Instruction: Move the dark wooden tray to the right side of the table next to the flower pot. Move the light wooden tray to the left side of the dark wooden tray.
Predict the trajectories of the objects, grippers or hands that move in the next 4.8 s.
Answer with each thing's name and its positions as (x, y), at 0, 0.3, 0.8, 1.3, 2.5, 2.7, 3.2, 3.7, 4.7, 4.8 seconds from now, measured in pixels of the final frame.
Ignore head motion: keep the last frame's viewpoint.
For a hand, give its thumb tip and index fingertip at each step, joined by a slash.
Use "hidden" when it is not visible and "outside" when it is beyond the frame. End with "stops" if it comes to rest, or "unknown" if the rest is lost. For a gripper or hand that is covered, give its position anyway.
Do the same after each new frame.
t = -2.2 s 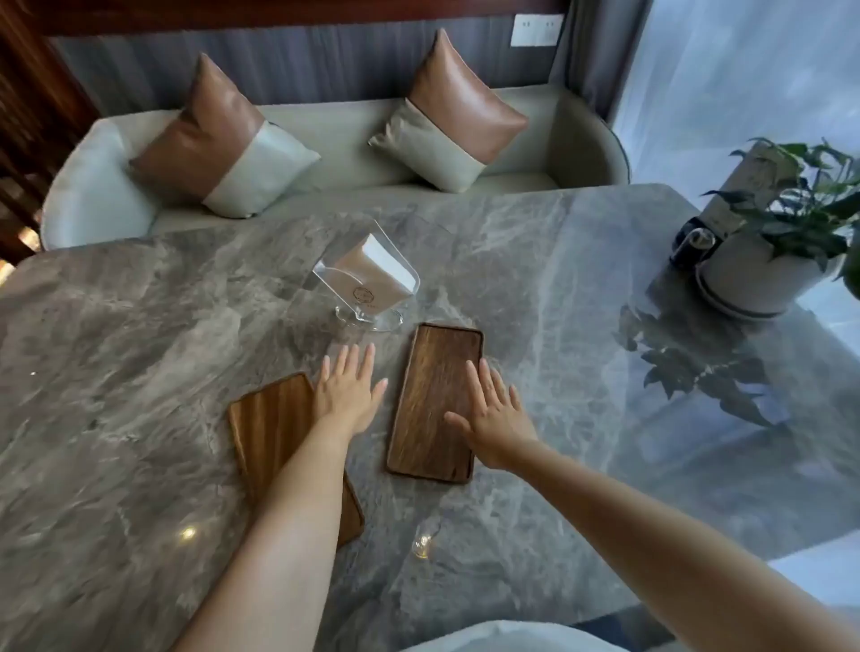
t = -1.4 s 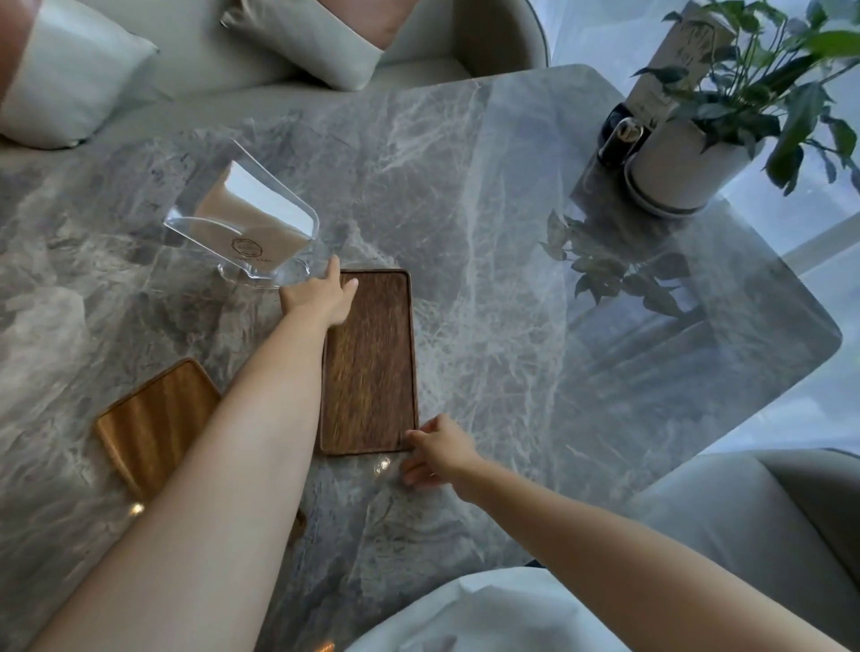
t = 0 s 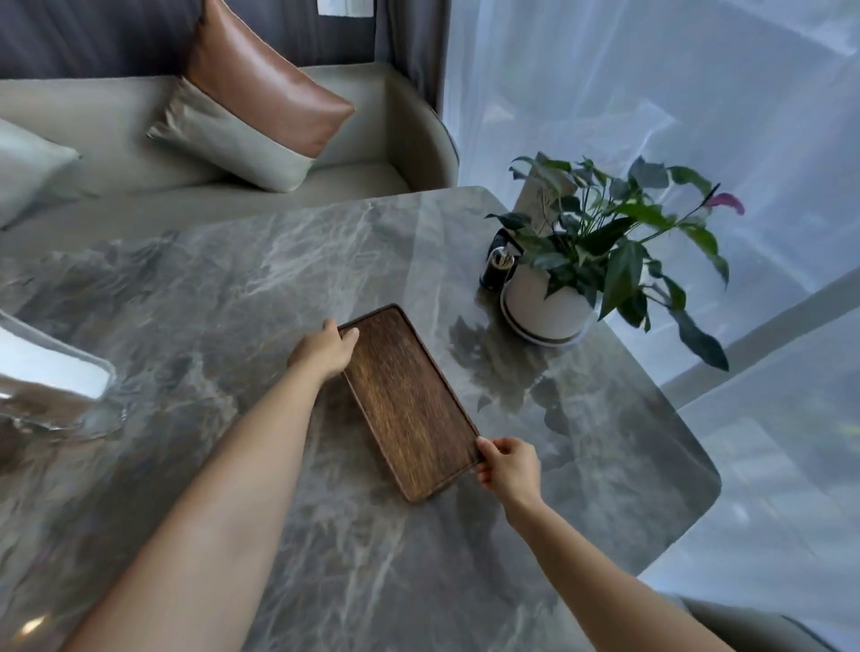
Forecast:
dark wooden tray: (410, 401) (449, 374) (480, 343) (483, 338) (475, 334) stops
light wooden tray: outside outside outside outside outside outside outside outside (122, 543) (187, 512)
left hand: (352, 328)/(328, 333) (397, 314)/(370, 315) (436, 291)/(410, 290) (445, 289)/(416, 279) outside outside outside outside outside (52, 560)/(28, 538)
right hand: (481, 438)/(475, 456) (513, 408)/(511, 419) (538, 373)/(538, 381) (536, 370)/(540, 376) (71, 497)/(93, 426) outside outside outside (259, 451)/(256, 467) (317, 441)/(314, 453)

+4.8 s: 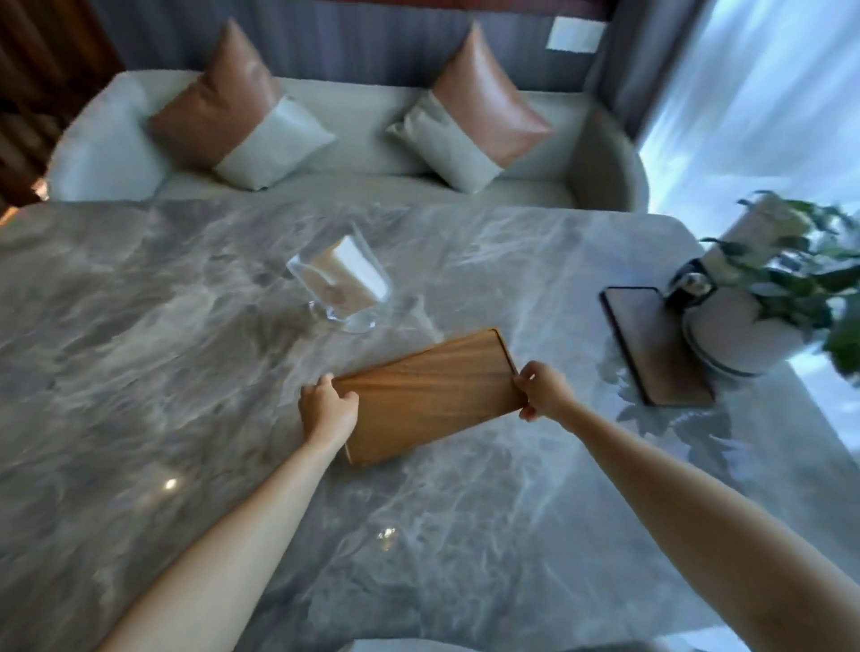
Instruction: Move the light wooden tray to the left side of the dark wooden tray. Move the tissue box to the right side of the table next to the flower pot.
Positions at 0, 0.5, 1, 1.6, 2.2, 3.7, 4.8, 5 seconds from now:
light wooden tray: (427, 395) (555, 380) (584, 359) (587, 356) (592, 349) (594, 361) stops
clear acrylic tissue box: (341, 278) (341, 278) (341, 278) hidden hidden (344, 278) (515, 265) (620, 295)
left hand: (347, 394)/(327, 378) (507, 320)/(488, 311) (583, 288)/(575, 277) (596, 291)/(590, 290) (601, 294)/(593, 266) (319, 286)/(309, 217) (498, 270)/(493, 208) (608, 297)/(608, 232)
right hand: (522, 378)/(520, 386) (636, 419)/(643, 425) (614, 415)/(617, 421) (604, 406)/(600, 407) (622, 393)/(614, 408) (349, 289)/(385, 241) (539, 289)/(565, 249) (655, 324)/(682, 284)

